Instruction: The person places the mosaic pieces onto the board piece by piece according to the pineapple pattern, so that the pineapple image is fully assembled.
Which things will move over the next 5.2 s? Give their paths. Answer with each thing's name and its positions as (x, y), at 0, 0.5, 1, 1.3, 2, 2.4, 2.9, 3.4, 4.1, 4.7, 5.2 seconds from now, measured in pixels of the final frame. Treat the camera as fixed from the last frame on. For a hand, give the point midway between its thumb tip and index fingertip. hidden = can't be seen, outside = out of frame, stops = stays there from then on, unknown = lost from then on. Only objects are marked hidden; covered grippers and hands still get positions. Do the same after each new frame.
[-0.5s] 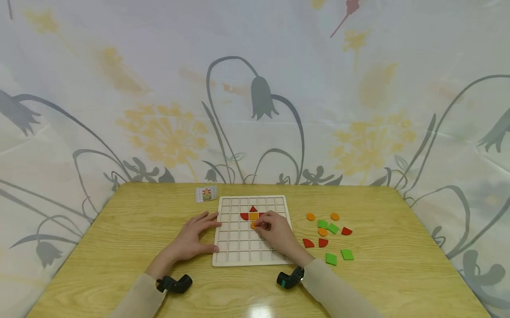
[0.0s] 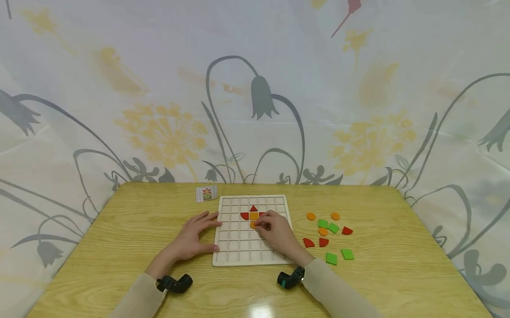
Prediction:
red quarter-circle mosaic piece: (309, 243) (309, 243) (309, 243) (309, 243) (309, 241) (312, 237) (298, 225) (283, 226) (265, 221) stops
right hand: (257, 226) (259, 223) (288, 220) (305, 228) (306, 241) (309, 239) (297, 228) (284, 223) (268, 219) (266, 221) (266, 226)

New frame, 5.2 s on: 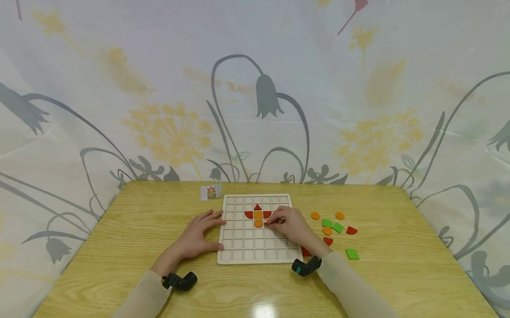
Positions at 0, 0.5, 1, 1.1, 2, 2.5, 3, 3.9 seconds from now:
right hand: (270, 225) (270, 224) (273, 222) (277, 220) (323, 232) (326, 238) stops

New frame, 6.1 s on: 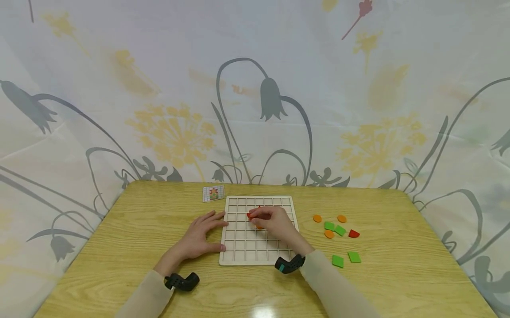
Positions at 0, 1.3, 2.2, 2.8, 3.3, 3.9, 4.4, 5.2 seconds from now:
right hand: (253, 219) (251, 222) (251, 225) (257, 219) (293, 210) (342, 216) (345, 226) (339, 230)

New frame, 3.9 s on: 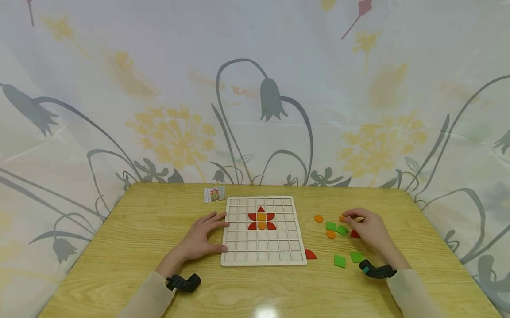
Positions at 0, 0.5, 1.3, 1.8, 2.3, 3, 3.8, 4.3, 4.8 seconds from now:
green square mosaic piece: (342, 231) (342, 231) (342, 230) (345, 231) (348, 226) (338, 217) (288, 231) (269, 233) (265, 234)
right hand: (343, 216) (346, 226) (341, 230) (343, 231) (350, 224) (340, 215) (290, 232) (272, 234) (269, 235)

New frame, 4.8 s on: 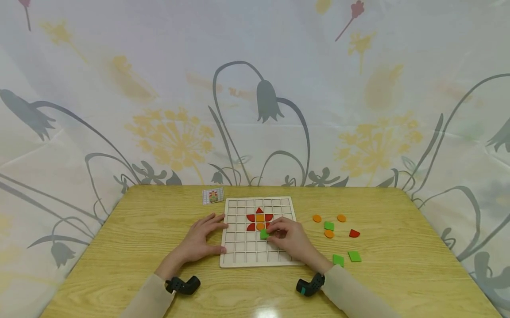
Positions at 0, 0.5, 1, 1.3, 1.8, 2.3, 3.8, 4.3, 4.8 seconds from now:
right hand: (268, 235) (267, 238) (266, 238) (266, 238) (266, 237) (266, 238) (321, 223) (329, 234) (329, 235)

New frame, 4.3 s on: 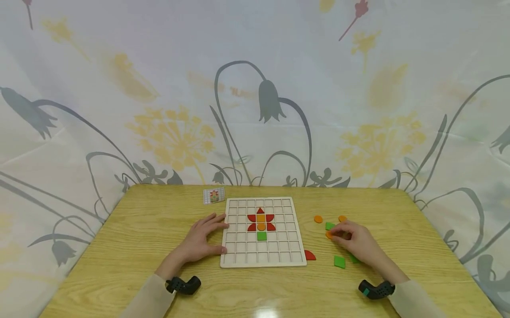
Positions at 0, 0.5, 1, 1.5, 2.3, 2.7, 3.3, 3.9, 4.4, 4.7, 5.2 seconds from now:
orange round mosaic piece: (329, 235) (330, 235) (332, 234) (324, 234) (290, 236) (276, 237) stops
right hand: (331, 235) (330, 236) (330, 234) (325, 234) (290, 236) (276, 237) (274, 237) (305, 217) (318, 217) stops

